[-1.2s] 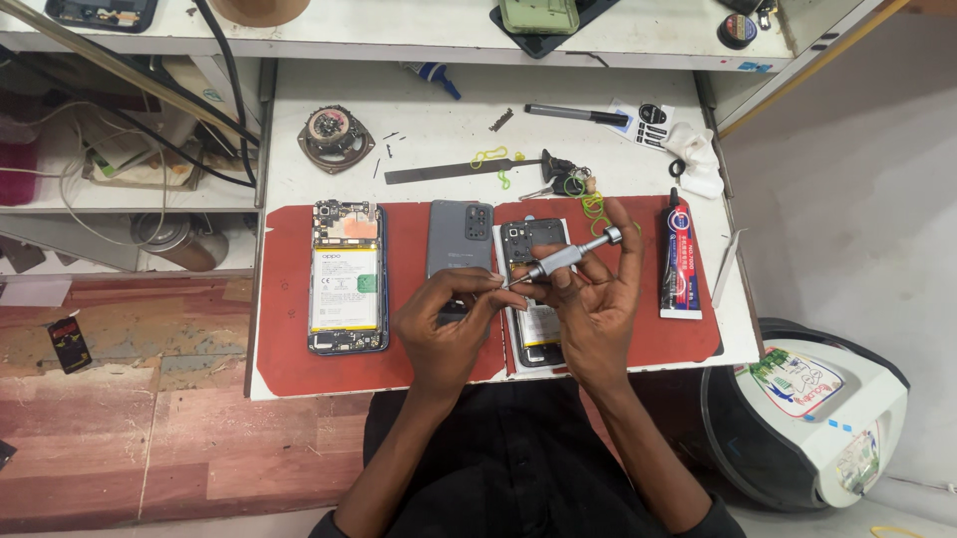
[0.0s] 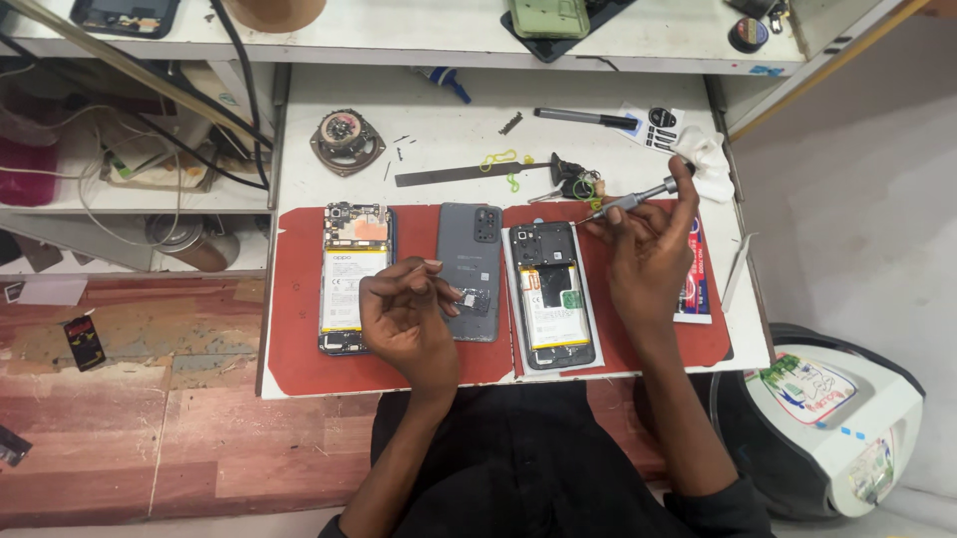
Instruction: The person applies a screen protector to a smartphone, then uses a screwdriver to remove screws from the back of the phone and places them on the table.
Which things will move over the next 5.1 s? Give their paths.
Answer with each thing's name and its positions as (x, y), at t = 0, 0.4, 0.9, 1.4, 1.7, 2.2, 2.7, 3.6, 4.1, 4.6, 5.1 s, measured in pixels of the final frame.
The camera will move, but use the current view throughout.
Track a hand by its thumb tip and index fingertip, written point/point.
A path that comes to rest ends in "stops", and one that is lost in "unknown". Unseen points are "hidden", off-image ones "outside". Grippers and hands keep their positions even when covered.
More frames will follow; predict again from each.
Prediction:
silver precision screwdriver: (627, 202) (625, 201) (619, 201) (619, 202) (620, 202) (618, 202) (593, 209) (596, 202) (587, 196) (584, 200) (593, 201)
left hand: (424, 276)/(418, 281) (434, 268)/(430, 274) (438, 267)/(434, 275) (441, 267)/(436, 275) (442, 265)/(437, 274) (442, 264)/(437, 275) (444, 266)/(440, 276) (474, 278)/(469, 271) (476, 284)/(464, 279) (460, 290)/(450, 287) (442, 291)/(439, 285)
right hand: (616, 209)/(676, 159) (607, 210)/(666, 158) (605, 212)/(658, 156) (604, 213)/(658, 156) (603, 214)/(658, 157) (604, 214)/(660, 159) (594, 218)/(610, 167) (591, 218)/(581, 162) (576, 219)/(587, 160) (591, 213)/(591, 157) (595, 219)/(604, 154)

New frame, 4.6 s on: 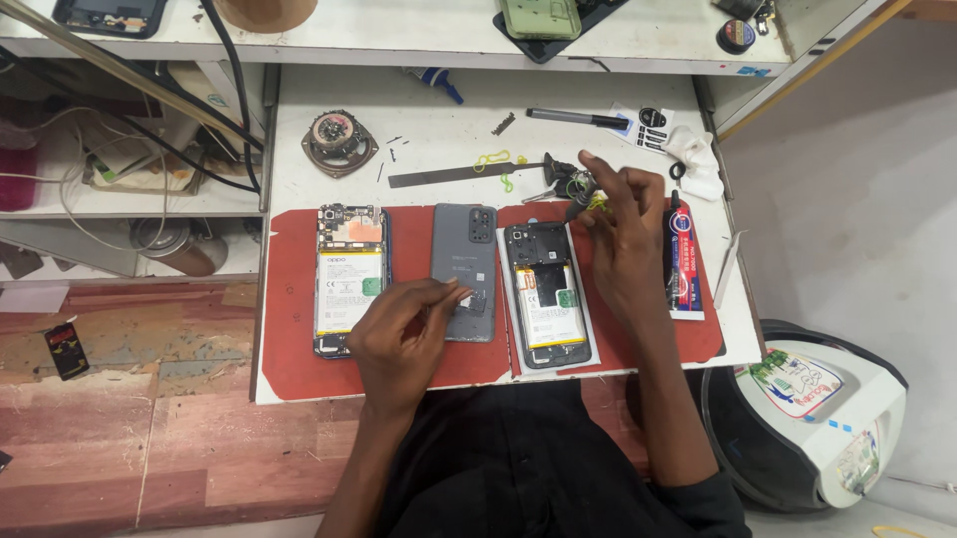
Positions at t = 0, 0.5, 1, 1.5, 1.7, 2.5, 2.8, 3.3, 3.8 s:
silver precision screwdriver: (582, 199) (590, 199) (597, 199) (591, 200) (593, 197) (509, 257) (505, 257) (472, 266) (504, 230)
left hand: (460, 288)/(450, 285) (442, 289)/(439, 283) (449, 289)/(441, 284) (455, 294)/(442, 293) (451, 293)/(442, 289) (445, 286)/(436, 283) (441, 283)/(433, 278) (430, 280)/(429, 272) (443, 284)/(437, 279)
right hand: (588, 212)/(588, 156) (591, 217)/(600, 154) (584, 220)/(612, 160) (585, 215)/(604, 155) (578, 211)/(608, 153) (502, 278)/(515, 205) (494, 281)/(504, 209) (466, 288)/(468, 214) (491, 245)/(517, 176)

